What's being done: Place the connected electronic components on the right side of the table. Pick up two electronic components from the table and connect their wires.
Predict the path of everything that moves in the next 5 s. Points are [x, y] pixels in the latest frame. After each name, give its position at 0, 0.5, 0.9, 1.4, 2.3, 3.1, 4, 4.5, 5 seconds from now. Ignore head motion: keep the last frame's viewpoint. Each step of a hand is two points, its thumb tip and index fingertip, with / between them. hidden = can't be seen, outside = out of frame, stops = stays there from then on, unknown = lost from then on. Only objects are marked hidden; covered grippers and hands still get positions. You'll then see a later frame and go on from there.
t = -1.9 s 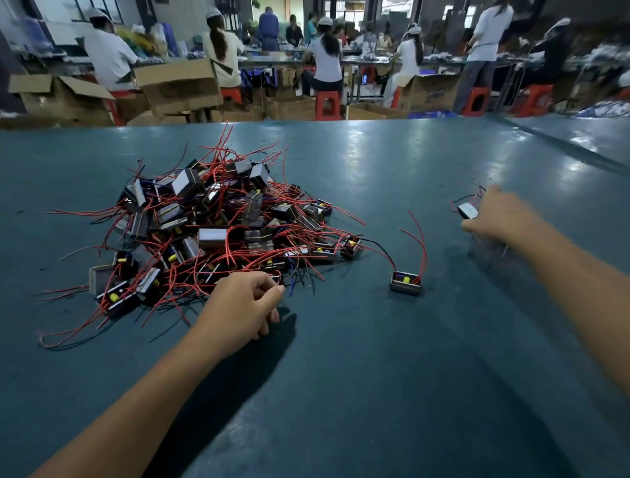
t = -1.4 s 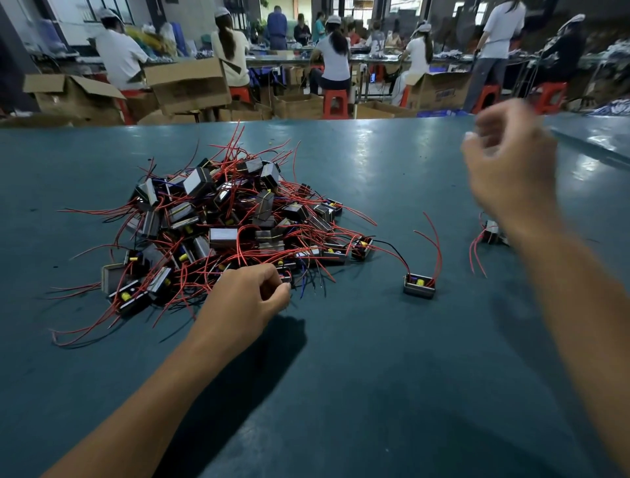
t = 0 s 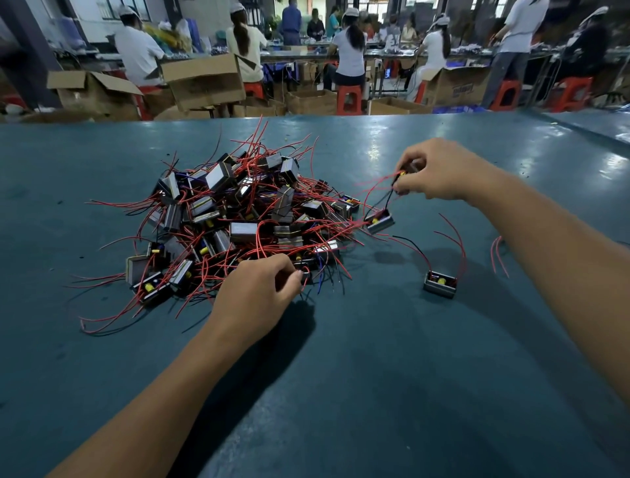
black electronic module with red and black wires: [405, 173] [411, 80] [339, 273] [337, 289] [330, 289] [321, 325] [325, 329] [324, 328] [322, 334]
black electronic module with red and black wires: [379, 222] [393, 231] [393, 231] [393, 231] [406, 162] [370, 307] stops
left hand: [300, 270]/[295, 280] [295, 269]/[301, 254] [326, 278]/[323, 266] [329, 281]/[328, 278] [339, 293]/[326, 283] [326, 341]/[323, 314] [328, 307]/[322, 313] [285, 320]/[305, 326] [271, 311]/[311, 312]
right hand: [393, 189]/[397, 182] [387, 84]/[394, 88] [334, 259]/[340, 268] [385, 176]/[382, 179] [396, 144]/[404, 147] [378, 319]/[362, 301] [339, 320]/[339, 312] [350, 317]/[356, 318] [349, 317]/[357, 315]

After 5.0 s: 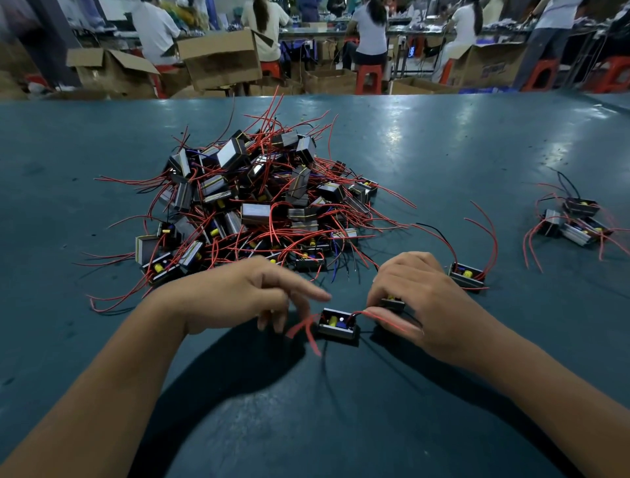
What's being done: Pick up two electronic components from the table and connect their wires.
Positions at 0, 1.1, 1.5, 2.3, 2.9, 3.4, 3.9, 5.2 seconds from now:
black electronic module with red and black wires: [337, 325] [338, 328] [337, 336] [326, 303] [318, 306] [301, 302] stops
black electronic module with red and black wires: [392, 305] [381, 297] [381, 297] [381, 297] [381, 297] [386, 297] [388, 303] [392, 303]
left hand: [283, 298]/[325, 301] [353, 313]/[341, 305] [338, 326]/[349, 319] [345, 310]/[334, 298] [336, 314]/[329, 302] [318, 308]/[313, 288] [316, 275]/[310, 270] [302, 263]/[313, 262]
right hand: [367, 308]/[376, 307] [385, 326]/[386, 320] [388, 320]/[384, 315] [395, 313]/[408, 320] [402, 309]/[416, 314] [376, 284]/[384, 276] [392, 297]/[398, 293] [408, 310]/[403, 303]

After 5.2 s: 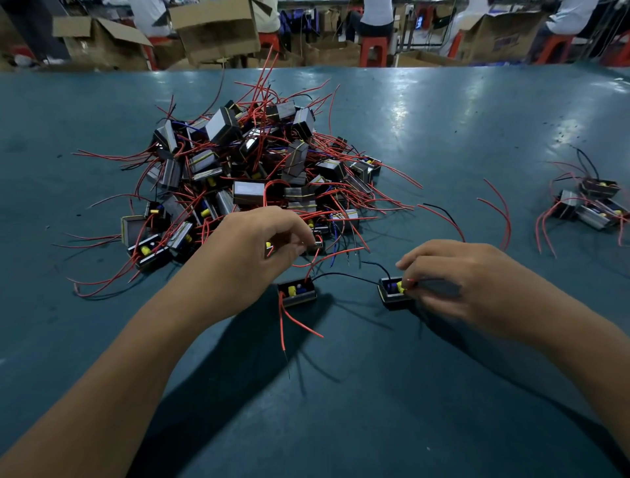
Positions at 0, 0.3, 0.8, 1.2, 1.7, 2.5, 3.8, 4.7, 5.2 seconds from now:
black electronic module with red and black wires: [297, 292] [297, 292] [306, 307] [320, 293] [324, 288] [316, 299] [312, 295] [315, 303] [318, 304]
black electronic module with red and black wires: [397, 291] [397, 285] [397, 277] [397, 277] [397, 277] [397, 277] [403, 275] [403, 282] [401, 284]
left hand: [299, 247]/[311, 246] [292, 250]/[300, 249] [321, 302]/[313, 296] [326, 282]/[317, 285] [319, 284]/[329, 289] [321, 289]/[327, 293] [355, 311]/[358, 300] [353, 269]/[341, 290] [349, 273]/[338, 288]
right hand: [413, 298]/[407, 291] [412, 289]/[408, 283] [420, 244]/[423, 227] [383, 291]/[388, 289] [399, 274]/[397, 283] [381, 351]/[379, 347] [402, 259]/[402, 261] [401, 255]/[399, 264] [396, 259]/[393, 270]

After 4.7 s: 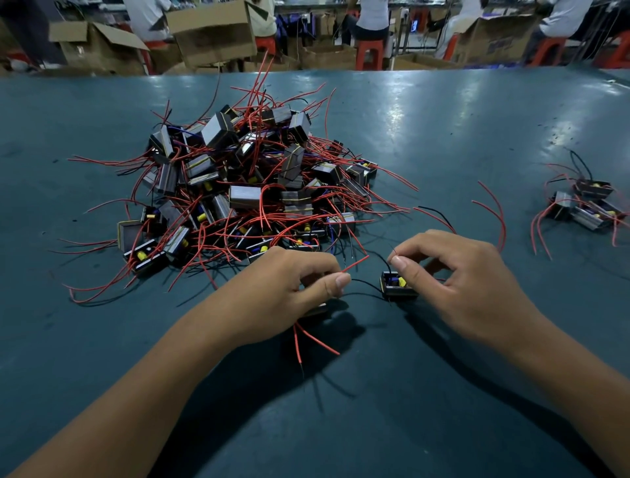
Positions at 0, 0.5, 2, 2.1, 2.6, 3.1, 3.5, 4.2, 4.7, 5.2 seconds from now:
black electronic module with red and black wires: [399, 285] [397, 286] [384, 301] [385, 300] [382, 299] [380, 299] [380, 299] [377, 297] [380, 295] [384, 294]
left hand: [348, 272]/[337, 294] [345, 277]/[334, 291] [354, 269]/[351, 279] [353, 269]/[352, 278] [349, 268]/[349, 277] [348, 266]/[350, 274] [349, 264]/[349, 275] [354, 268]/[356, 276] [353, 264]/[353, 273] [358, 266]/[359, 273]
right hand: [397, 258]/[394, 267] [391, 262]/[389, 273] [378, 262]/[373, 264] [378, 263]/[374, 264] [376, 268]/[373, 267] [374, 264]/[372, 265] [373, 262]/[372, 265] [367, 267]/[368, 267] [369, 264]/[367, 266] [367, 260]/[364, 264]

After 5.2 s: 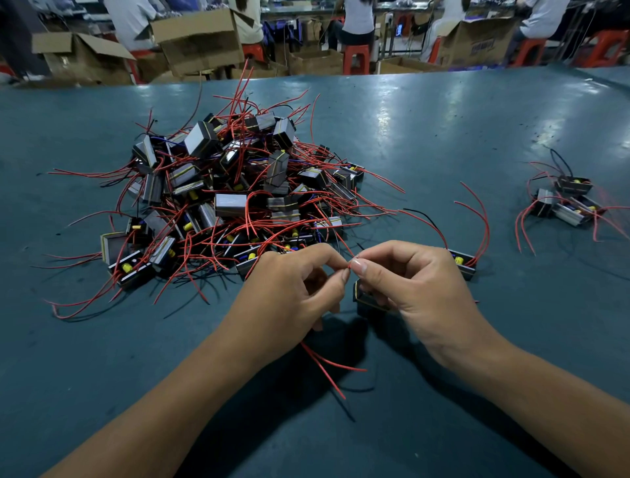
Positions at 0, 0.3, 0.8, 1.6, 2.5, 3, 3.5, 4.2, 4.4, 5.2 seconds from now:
black electronic module with red and black wires: [370, 299] [369, 298] [376, 301] [375, 302] [366, 308] [368, 309] [369, 271] [376, 306] stops
left hand: [344, 271]/[346, 278] [345, 271]/[345, 280] [331, 263]/[351, 257] [344, 279]/[352, 266] [342, 282]/[339, 277] [347, 280]/[345, 281] [350, 282]/[339, 304] [345, 277]/[347, 268] [342, 276]/[352, 261] [340, 268]/[351, 251]
right hand: [353, 265]/[351, 269] [352, 266]/[352, 270] [351, 274]/[350, 278] [350, 284]/[355, 288] [348, 294]/[348, 296] [349, 297]/[347, 297] [350, 296]/[345, 293] [353, 287]/[355, 290] [357, 278]/[360, 284] [353, 284]/[361, 290]

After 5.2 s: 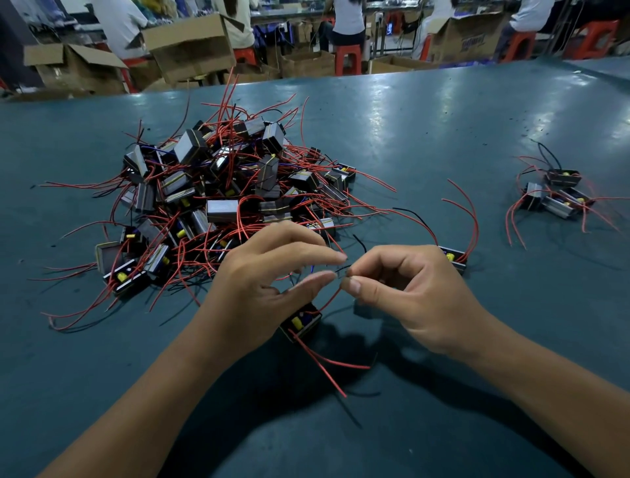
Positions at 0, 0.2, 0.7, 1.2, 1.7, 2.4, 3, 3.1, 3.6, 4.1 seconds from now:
black electronic module with red and black wires: [300, 321] [305, 327] [308, 329] stops
black electronic module with red and black wires: [367, 304] hidden hidden hidden [355, 279] [354, 281] [353, 283] [353, 282] [355, 278] hidden
left hand: [329, 269]/[339, 252] [331, 272]/[343, 262] [327, 270]/[335, 266] [328, 277]/[332, 273] [341, 280]/[331, 284] [329, 283]/[334, 271] [336, 287]/[333, 280] [338, 286]/[332, 280] [348, 285]/[335, 307] [337, 283]/[336, 275]
right hand: [343, 284]/[350, 291] [344, 284]/[349, 288] [344, 298]/[349, 303] [347, 302]/[350, 303] [344, 299]/[344, 304] [347, 294]/[352, 301] [345, 303]/[349, 307] [346, 302]/[349, 306] [345, 303]/[344, 304] [348, 299]/[354, 305]

